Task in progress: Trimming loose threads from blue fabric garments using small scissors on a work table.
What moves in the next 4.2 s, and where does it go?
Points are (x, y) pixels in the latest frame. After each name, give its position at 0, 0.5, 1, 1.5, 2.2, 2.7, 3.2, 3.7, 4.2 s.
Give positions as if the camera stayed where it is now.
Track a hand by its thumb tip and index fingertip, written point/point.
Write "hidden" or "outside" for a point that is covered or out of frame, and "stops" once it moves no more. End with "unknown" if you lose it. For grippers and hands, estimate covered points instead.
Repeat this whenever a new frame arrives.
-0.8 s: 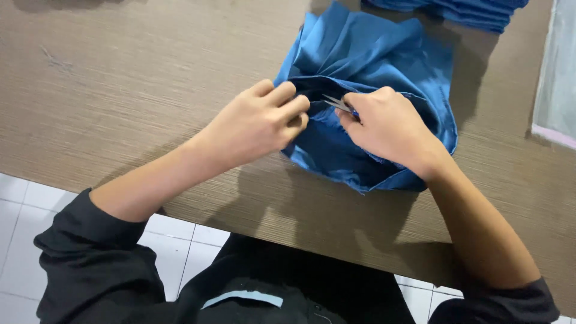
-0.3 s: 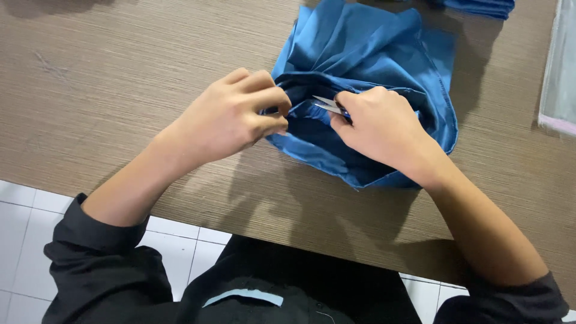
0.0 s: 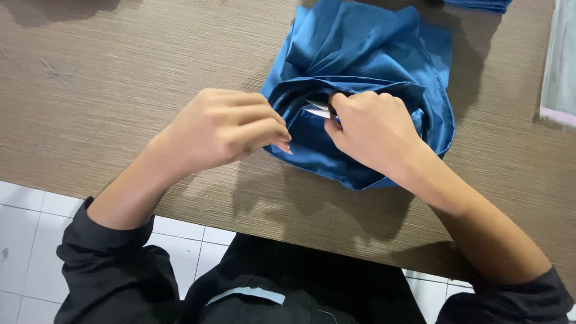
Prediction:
blue satin garment: (362, 92) (361, 94) (358, 98) (357, 95) (360, 95) (360, 94) (360, 94) (354, 100) (350, 99)
small thread scissors: (326, 111) (310, 122) (329, 130) (295, 157) (298, 168) (296, 169) (290, 169) (294, 130) (282, 115)
left hand: (289, 135)/(277, 140) (285, 125)/(281, 125) (243, 117)/(266, 112) (266, 139)/(269, 124) (256, 123)/(261, 129) (247, 124)/(244, 127) (273, 127)/(262, 129) (274, 103)/(256, 95) (269, 107)/(259, 95)
right hand: (330, 118)/(348, 117) (305, 134)/(328, 127) (313, 135)/(311, 124) (305, 151)/(282, 136) (304, 154)/(288, 146) (306, 151)/(285, 146) (298, 148)/(286, 145) (283, 146)/(294, 128) (280, 118)/(303, 130)

